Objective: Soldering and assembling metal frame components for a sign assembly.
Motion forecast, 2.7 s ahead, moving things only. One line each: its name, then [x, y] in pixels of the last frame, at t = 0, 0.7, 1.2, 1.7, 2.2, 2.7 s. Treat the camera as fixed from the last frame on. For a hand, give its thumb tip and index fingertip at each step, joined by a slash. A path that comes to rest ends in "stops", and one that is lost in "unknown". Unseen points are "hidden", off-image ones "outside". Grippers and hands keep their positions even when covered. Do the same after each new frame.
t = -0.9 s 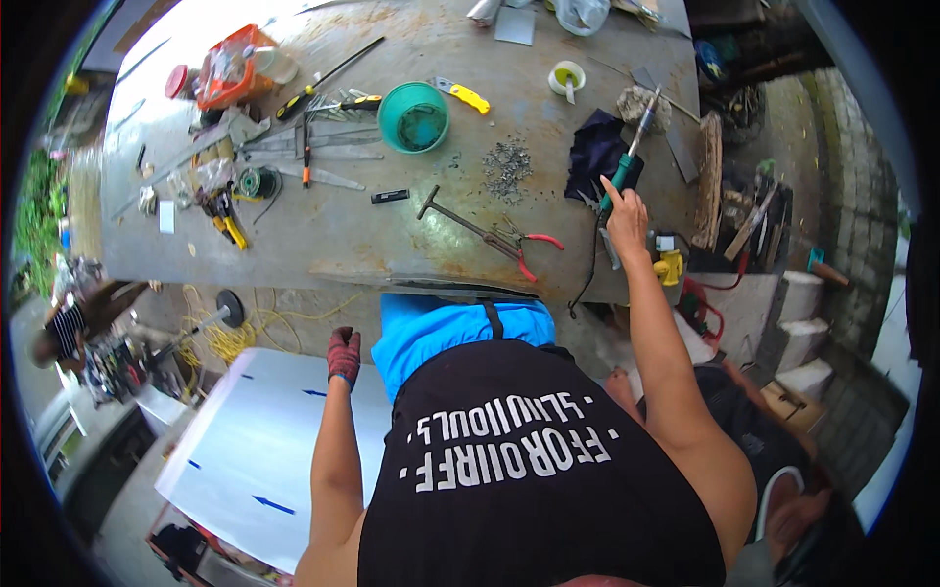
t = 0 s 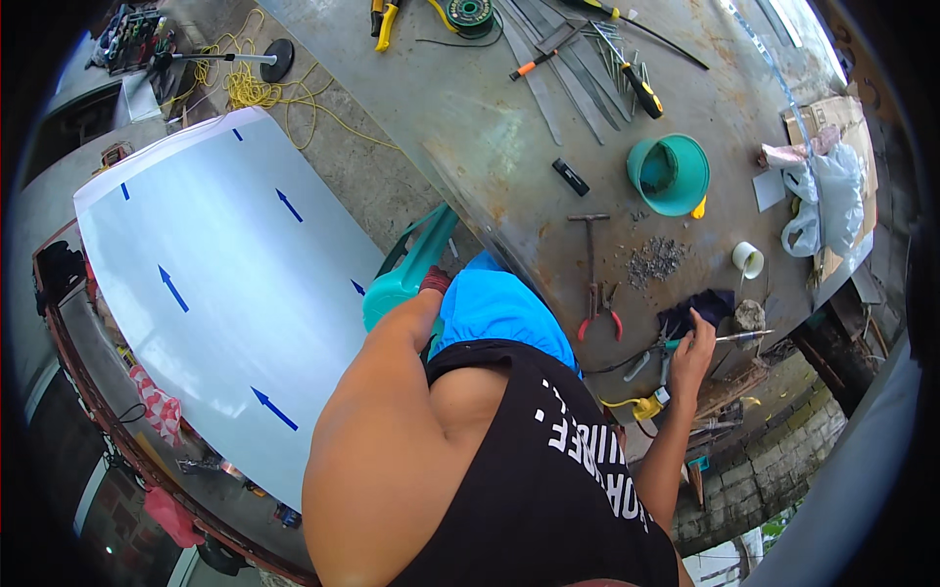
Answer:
teal plastic stool: [397, 291] [390, 287] [400, 296] [419, 310] stops
left hand: [456, 283]/[450, 278] [458, 288]/[450, 282] [448, 296]/[456, 281] [309, 67]/[283, 58] [441, 173]/[435, 172] [470, 206]/[467, 201]
right hand: [692, 335]/[695, 311] [682, 328]/[683, 307] [669, 357]/[669, 341] [665, 364]/[667, 348] [663, 374]/[668, 358] [668, 359]/[668, 342]

